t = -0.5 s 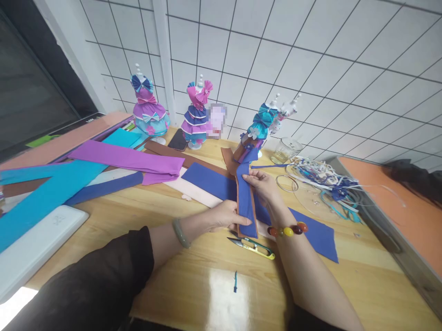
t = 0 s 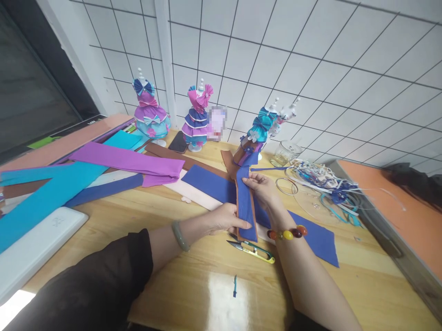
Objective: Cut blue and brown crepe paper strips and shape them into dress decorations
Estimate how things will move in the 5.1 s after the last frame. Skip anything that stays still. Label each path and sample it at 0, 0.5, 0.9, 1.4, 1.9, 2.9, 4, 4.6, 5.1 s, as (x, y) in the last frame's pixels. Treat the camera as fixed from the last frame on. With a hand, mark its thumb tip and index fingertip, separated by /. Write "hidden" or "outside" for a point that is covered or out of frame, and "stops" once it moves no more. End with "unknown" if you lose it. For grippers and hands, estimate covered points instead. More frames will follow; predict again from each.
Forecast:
long layered blue and brown crepe paper strips: (244, 195) (244, 194) (244, 195) (240, 187) (244, 184) (248, 181) (234, 178) (241, 179) (243, 179)
left hand: (257, 229)/(253, 223) (255, 230)/(251, 223) (255, 229)/(252, 223) (253, 220)/(250, 211) (256, 222)/(250, 216) (253, 222)/(251, 220) (235, 189)/(236, 190) (239, 194)/(239, 198) (238, 190)/(240, 197)
right hand: (243, 180)/(247, 177) (243, 181)/(246, 177) (243, 180)/(246, 177) (240, 186)/(243, 170) (247, 180)/(251, 164) (251, 176)/(256, 163) (238, 178)/(243, 167) (248, 173)/(257, 167) (250, 173)/(260, 167)

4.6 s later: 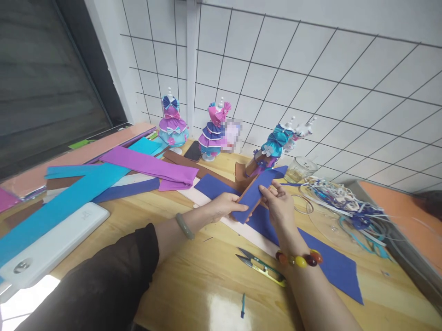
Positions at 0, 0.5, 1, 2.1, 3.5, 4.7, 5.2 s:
long layered blue and brown crepe paper strips: (254, 191) (256, 191) (254, 190) (248, 193) (254, 200) stops
yellow and black thread snips: (262, 268) (262, 268) (262, 268) (262, 268) (269, 229) (267, 229) (265, 227)
left hand: (252, 207)/(252, 210) (251, 203)/(253, 210) (250, 205)/(251, 208) (247, 203)/(246, 201) (252, 212)/(252, 210) (254, 217)/(254, 214) (254, 216)/(253, 214)
right hand: (262, 187)/(271, 181) (264, 186)/(274, 181) (262, 187)/(271, 182) (259, 204)/(261, 205) (267, 219)/(265, 230) (261, 218)/(262, 232) (261, 218)/(262, 232)

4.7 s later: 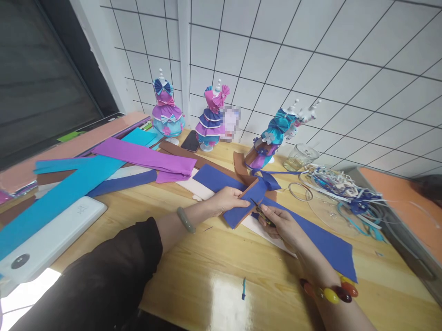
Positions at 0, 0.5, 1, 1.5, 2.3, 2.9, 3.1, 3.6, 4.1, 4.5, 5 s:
yellow and black thread snips: (267, 217) (265, 215) (264, 215) (264, 216) (262, 218) (262, 217) (262, 218) (262, 218) (269, 212) (269, 213) (278, 215)
short layered blue and brown crepe paper piece: hidden hidden hidden hidden hidden hidden hidden hidden (241, 218) (241, 213) (237, 200)
left hand: (254, 206)/(253, 203) (254, 205)/(253, 203) (254, 206)/(254, 203) (256, 207)/(255, 206) (256, 212)/(257, 209) (256, 212)/(256, 210) (256, 213)/(257, 210) (256, 214)/(256, 211) (258, 212)/(255, 211) (255, 204)/(253, 204) (245, 188)/(245, 189)
right hand: (262, 207)/(262, 220) (261, 206)/(262, 220) (260, 206)/(265, 222) (261, 207)/(264, 223) (259, 206)/(262, 223) (258, 206)/(264, 222) (259, 207)/(264, 222) (259, 207)/(265, 222) (264, 207)/(262, 210) (264, 211)/(263, 212) (265, 213)/(275, 217)

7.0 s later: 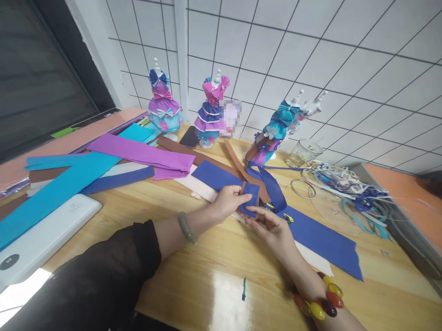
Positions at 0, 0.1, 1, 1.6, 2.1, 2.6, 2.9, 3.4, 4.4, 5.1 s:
short layered blue and brown crepe paper piece: (249, 200) (250, 200) (254, 196) (260, 206) (260, 203) (262, 194) (256, 196) (250, 203) (253, 200) (257, 195)
left hand: (256, 196)/(252, 199) (257, 196)/(252, 200) (255, 192)/(250, 194) (263, 207)/(261, 206) (262, 200)/(260, 204) (254, 187)/(250, 192) (260, 199)/(251, 188) (257, 196)/(250, 178) (260, 199)/(257, 197) (261, 206)/(253, 207)
right hand: (249, 222)/(246, 210) (250, 221)/(247, 212) (257, 214)/(254, 210) (265, 208)/(262, 204) (266, 207)/(263, 203) (264, 209)/(262, 204) (258, 213)/(256, 211) (257, 214)/(257, 217) (258, 213)/(264, 212) (260, 210)/(263, 208)

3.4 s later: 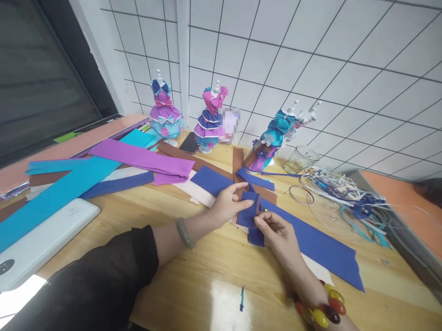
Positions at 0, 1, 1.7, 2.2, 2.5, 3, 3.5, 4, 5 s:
short layered blue and brown crepe paper piece: (248, 209) (251, 207) (254, 201) (253, 198) (254, 201) (255, 201) stops
left hand: (255, 203)/(248, 184) (257, 205)/(255, 203) (259, 212)/(251, 213) (256, 208)/(246, 209) (256, 211)/(247, 211) (258, 210)/(247, 212) (258, 213)/(251, 214) (258, 209)/(247, 203) (259, 211)/(255, 213)
right hand: (254, 221)/(255, 224) (256, 219)/(262, 218) (258, 216)/(261, 214) (252, 223)/(253, 211) (255, 221)/(253, 215) (258, 219)/(256, 215) (258, 218)/(258, 216) (261, 215)/(262, 215) (263, 214)/(262, 213)

